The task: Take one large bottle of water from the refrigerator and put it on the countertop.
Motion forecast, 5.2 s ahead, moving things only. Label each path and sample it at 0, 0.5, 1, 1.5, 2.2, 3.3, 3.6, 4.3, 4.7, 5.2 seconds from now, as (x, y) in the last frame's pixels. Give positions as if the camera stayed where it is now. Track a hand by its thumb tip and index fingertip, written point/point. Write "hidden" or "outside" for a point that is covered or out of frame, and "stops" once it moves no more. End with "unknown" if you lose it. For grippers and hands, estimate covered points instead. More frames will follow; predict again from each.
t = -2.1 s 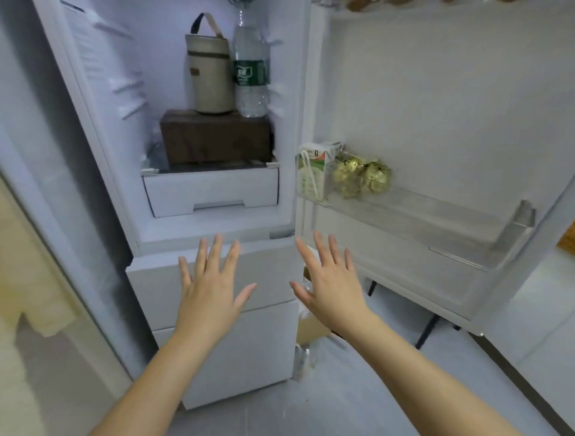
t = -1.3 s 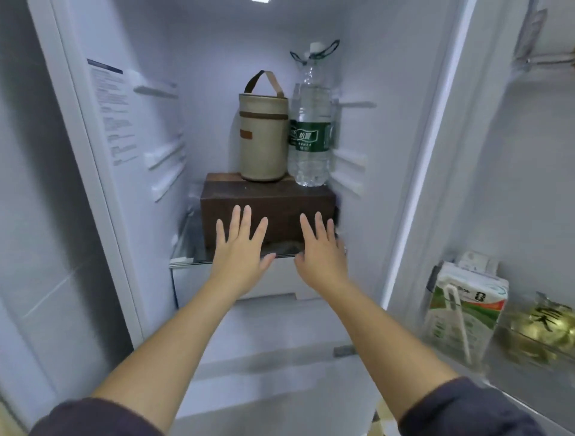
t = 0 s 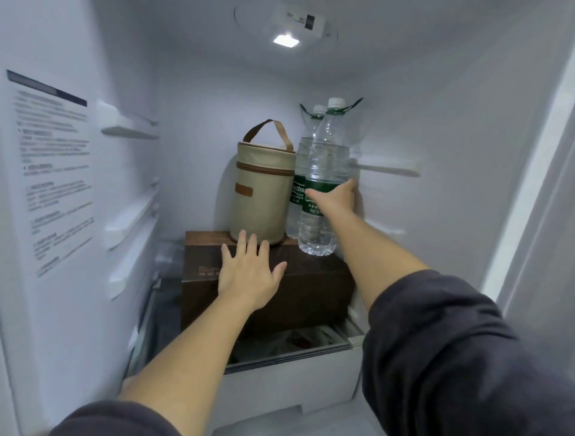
large water bottle with green label: (323, 183) (325, 188) (328, 188) (331, 189) (364, 203) (446, 310) outside hidden hidden hidden
left hand: (283, 258)/(265, 236) (280, 257)/(264, 236) (281, 258)/(265, 237) (281, 257)/(266, 235) (279, 256)/(265, 236) (325, 343)/(364, 340) outside unknown
right hand: (306, 191)/(342, 182) (309, 194)/(344, 184) (312, 173)/(355, 160) (326, 113)/(341, 111) (394, 121)/(406, 116) outside outside unknown

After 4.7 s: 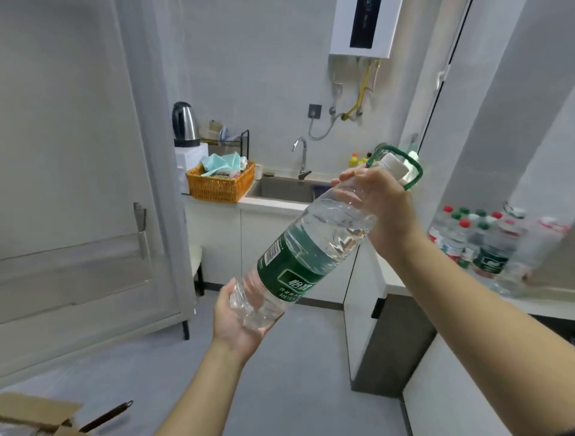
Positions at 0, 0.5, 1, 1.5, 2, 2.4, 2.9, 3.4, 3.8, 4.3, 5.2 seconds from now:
large water bottle with green label: (314, 245) (379, 227) (439, 228) (459, 233) (446, 234) (441, 237) (460, 240) (476, 243) (475, 244) (476, 242) (483, 236)
left hand: (240, 279)/(266, 273) (318, 248)/(340, 247) (379, 244)/(392, 248) (413, 257)/(418, 263) (418, 265)/(415, 262) (429, 267)/(417, 258) (450, 271)/(437, 260) (468, 272)/(451, 263) (469, 273)/(453, 257) (467, 275)/(454, 255) (447, 253)/(440, 230)
right hand: (351, 178)/(349, 177) (418, 177)/(412, 179) (476, 185)/(471, 185) (482, 195)/(482, 196) (453, 205)/(459, 202) (443, 209)/(446, 212) (463, 214)/(464, 215) (479, 219)/(478, 218) (474, 224)/(481, 217) (475, 227)/(485, 215) (473, 248)/(492, 228)

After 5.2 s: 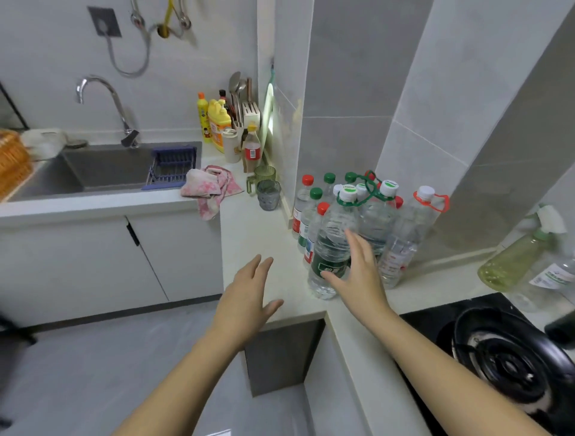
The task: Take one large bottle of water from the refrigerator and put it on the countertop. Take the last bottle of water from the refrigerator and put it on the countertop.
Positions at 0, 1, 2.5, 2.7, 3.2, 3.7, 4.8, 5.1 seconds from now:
right hand: (322, 272)/(346, 229) outside unknown

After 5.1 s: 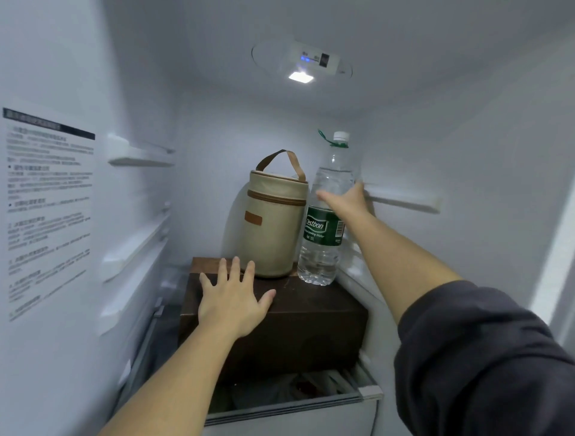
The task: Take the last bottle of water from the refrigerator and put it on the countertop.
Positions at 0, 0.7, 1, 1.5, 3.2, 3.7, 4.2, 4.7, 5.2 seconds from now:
large water bottle with green label: (327, 213) (333, 220) (339, 224) (342, 223) hidden hidden hidden hidden hidden
right hand: (317, 192)/(354, 182) (322, 174)/(349, 163) (329, 173)/(349, 171) (338, 143)/(342, 145) unknown

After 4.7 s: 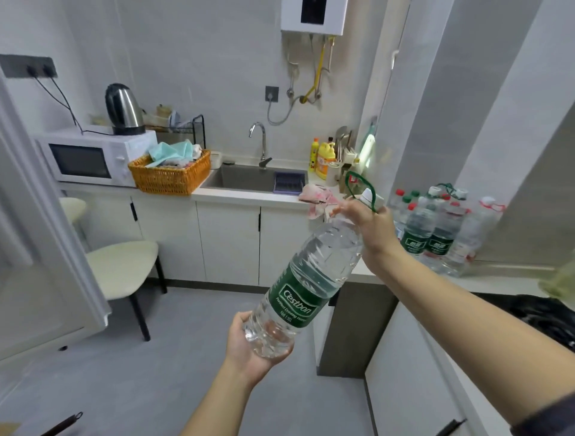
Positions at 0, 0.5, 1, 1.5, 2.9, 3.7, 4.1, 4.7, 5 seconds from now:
large water bottle with green label: (311, 278) (355, 252) (363, 216) (383, 219) (387, 213) (382, 202) (385, 205) stops
left hand: (262, 314)/(280, 309) (315, 278)/(328, 278) (333, 237)/(344, 244) (357, 247)/(358, 245) (384, 243)/(372, 232) (379, 228)/(368, 219) (382, 230)/(371, 221) (382, 230)/(372, 221) (380, 231)/(367, 219)
right hand: (339, 207)/(339, 206) (381, 195)/(383, 197) (379, 170)/(382, 172) (387, 180)/(393, 179) (384, 193)/(390, 187) (379, 180)/(386, 177) (382, 184)/(389, 183) (384, 184)/(392, 180) (384, 185)/(396, 186)

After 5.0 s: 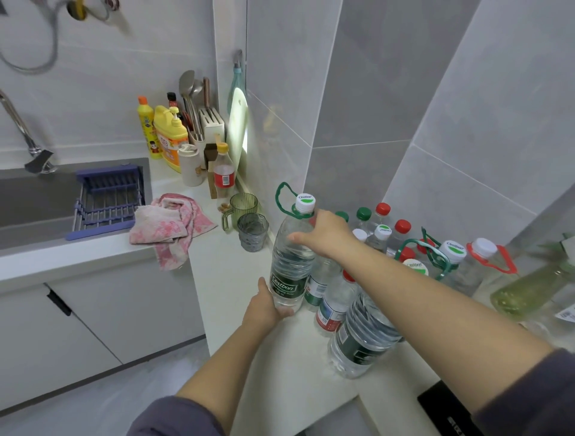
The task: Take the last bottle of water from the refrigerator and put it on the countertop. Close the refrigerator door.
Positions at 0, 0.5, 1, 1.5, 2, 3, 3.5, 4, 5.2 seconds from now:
left hand: (293, 309)/(263, 278) (255, 358)/(219, 301) outside unknown
right hand: (285, 236)/(307, 222) (290, 304)/(297, 265) outside unknown

